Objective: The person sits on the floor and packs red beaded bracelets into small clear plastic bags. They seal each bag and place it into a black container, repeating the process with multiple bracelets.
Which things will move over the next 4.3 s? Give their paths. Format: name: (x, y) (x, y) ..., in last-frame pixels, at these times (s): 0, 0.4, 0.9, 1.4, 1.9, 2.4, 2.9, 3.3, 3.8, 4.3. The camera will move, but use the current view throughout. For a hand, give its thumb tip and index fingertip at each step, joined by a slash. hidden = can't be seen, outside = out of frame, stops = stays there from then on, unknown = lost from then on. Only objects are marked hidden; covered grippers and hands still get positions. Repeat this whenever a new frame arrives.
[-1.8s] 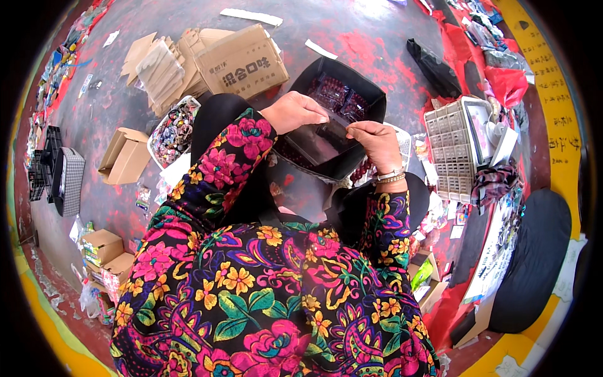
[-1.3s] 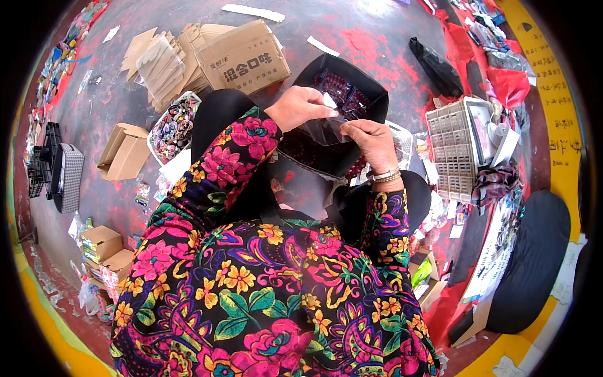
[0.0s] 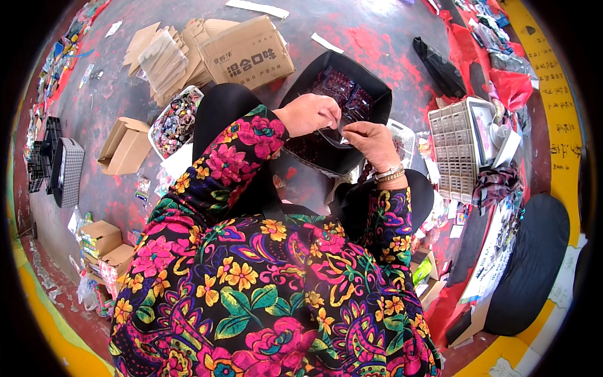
small clear plastic bag: (332, 135) (334, 133) (330, 139) (341, 108) (335, 89) (335, 117) (335, 124) (334, 123) (332, 131) (331, 134)
red beaded bracelet: (366, 172) (360, 168) (356, 168) (361, 162) (355, 165) (348, 146) hidden hidden hidden hidden
left hand: (330, 121)/(336, 118) (327, 123)/(338, 120) (331, 124)/(339, 121) (325, 94)/(335, 89) (336, 125)/(356, 116) (339, 128)/(343, 100) (328, 120)/(327, 115) (322, 119)/(325, 115) (323, 122)/(325, 119) (318, 123)/(323, 119)
right hand: (346, 134)/(344, 131) (349, 130)/(346, 127) (345, 131)/(344, 130) (374, 109)/(363, 118) (370, 112)/(362, 109) (346, 134)/(342, 122) stops

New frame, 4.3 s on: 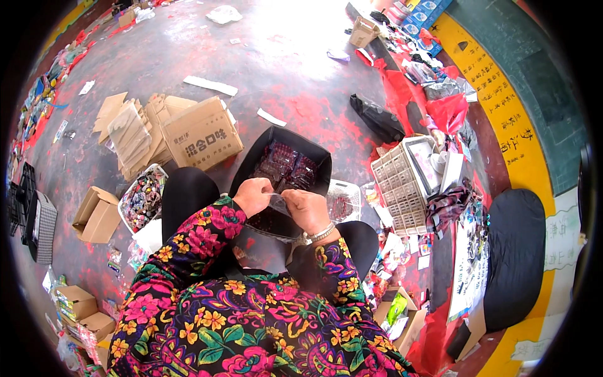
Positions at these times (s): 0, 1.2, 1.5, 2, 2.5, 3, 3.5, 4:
small clear plastic bag: (277, 203) (287, 196) (287, 185) (290, 184) (290, 205) (285, 213) (285, 218) (298, 198)
red beaded bracelet: hidden hidden (338, 228) (329, 206) (297, 205) (290, 211) (291, 207) (293, 204)
left hand: (266, 194)/(269, 190) (270, 191)/(271, 190) (270, 176)/(270, 176) (276, 180)/(275, 180) (279, 200)/(273, 203) (279, 206)/(272, 209) (286, 204)/(280, 206) (289, 192)/(289, 195)
right hand: (288, 198)/(285, 195) (332, 238)/(335, 234) (342, 235)/(345, 230) (339, 196)/(325, 192) (305, 207)/(302, 199) (297, 211)/(293, 204) (295, 209)/(288, 202) (317, 195)/(324, 178)

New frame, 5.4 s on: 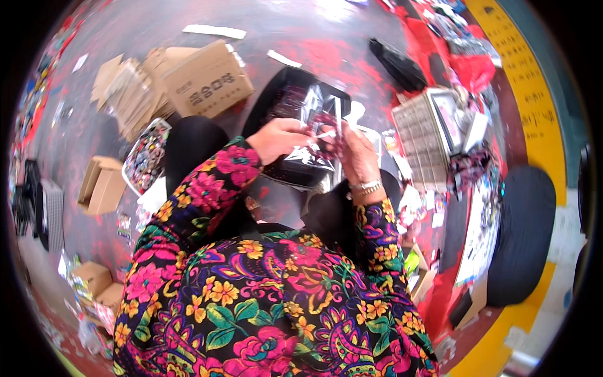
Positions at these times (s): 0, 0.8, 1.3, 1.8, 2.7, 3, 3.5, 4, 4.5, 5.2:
small clear plastic bag: (318, 137) (304, 137) (312, 142) (313, 145) (304, 166) (303, 167) (310, 163) (312, 138) stops
red beaded bracelet: (324, 135) (303, 147) (310, 152) (312, 152) hidden hidden hidden (307, 147) (300, 147) (300, 143)
thin adhesive backing strip: hidden hidden hidden hidden hidden hidden (325, 134) (373, 127) hidden hidden
left hand: (311, 139)/(316, 137) (293, 107)/(304, 105) (297, 107)/(315, 113) (297, 108)/(310, 108) (312, 134)/(320, 124) (309, 137)/(319, 129) (313, 135)/(321, 129) (304, 118)/(312, 118) (298, 116)/(308, 118) (297, 116)/(307, 117)
right hand: (350, 129)/(338, 123) (326, 140)/(320, 137) (343, 134)/(336, 132) (343, 132)/(339, 131) (321, 133)/(319, 122) (320, 135)/(320, 130) (330, 131)/(333, 131) (409, 134)/(406, 134) (430, 213)/(431, 213) (408, 248)/(413, 250)

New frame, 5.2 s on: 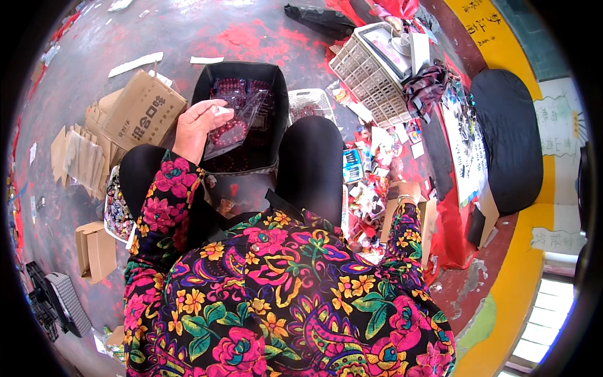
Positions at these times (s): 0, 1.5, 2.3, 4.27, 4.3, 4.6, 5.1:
small clear plastic bag: (233, 123) (237, 110) (236, 122) (232, 122) (232, 121) (230, 123) (260, 107)
red beaded bracelet: (228, 131) (240, 122) (238, 131) (232, 128) (231, 128) (232, 129) (258, 109)
left hand: (213, 108)/(224, 104) (209, 103)/(218, 99) (207, 103)/(220, 95) (219, 108)/(226, 111) (217, 107)/(225, 110) (206, 100)/(220, 102) (231, 116)/(245, 113)
right hand: (396, 186)/(402, 187) (261, 95)/(254, 97) (267, 94)/(261, 88) (260, 110)/(261, 109) (262, 109)/(263, 108) (263, 98)/(261, 103) (297, 69)/(285, 78)

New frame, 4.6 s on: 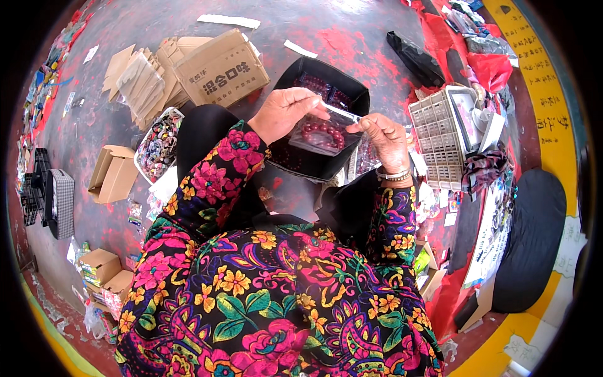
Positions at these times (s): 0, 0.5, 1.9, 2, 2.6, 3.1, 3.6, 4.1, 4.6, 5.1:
small clear plastic bag: (324, 130) (353, 127) (324, 111) (322, 110) (323, 115) (340, 102) (320, 99) (412, 113) (391, 182) hidden
red beaded bracelet: (323, 137) (350, 128) (326, 110) (324, 108) (326, 111) (337, 104) (323, 97) (410, 117) (389, 184) hidden
left hand: (314, 97)/(323, 105) (326, 123)/(338, 126) (313, 100)/(328, 101) (314, 105)/(326, 102) (312, 98)/(327, 106) (314, 107)/(324, 106) (306, 97)/(316, 93) (309, 105)/(320, 98) (305, 109)/(317, 110) (303, 112)/(313, 114)
right hand: (364, 123)/(359, 126) (398, 109)/(385, 112) (352, 118)/(348, 115) (349, 118)/(347, 116) (346, 116)/(343, 115) (355, 112)/(350, 110) (338, 119)/(334, 117) (416, 142)/(416, 139) (391, 191)/(390, 192) (375, 190)/(374, 191)

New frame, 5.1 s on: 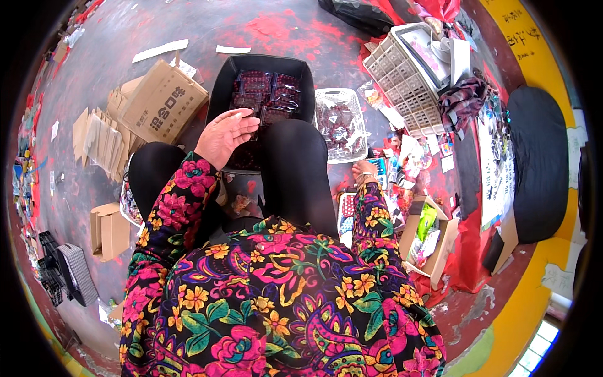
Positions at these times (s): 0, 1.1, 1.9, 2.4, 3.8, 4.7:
stack of clear plastic bags: (148, 233) (148, 233) (148, 233) (150, 241) (89, 250) (142, 214)
left hand: (236, 114)/(249, 111) (208, 224)/(200, 201) (169, 240)/(174, 240) (178, 224)/(168, 237) (126, 209)/(119, 192) (169, 182)/(171, 166)
right hand: (357, 160)/(356, 161) (251, 178)/(252, 176) (263, 190)/(269, 186) (261, 188)/(267, 184) (220, 133)/(215, 131) (190, 158)/(183, 153)

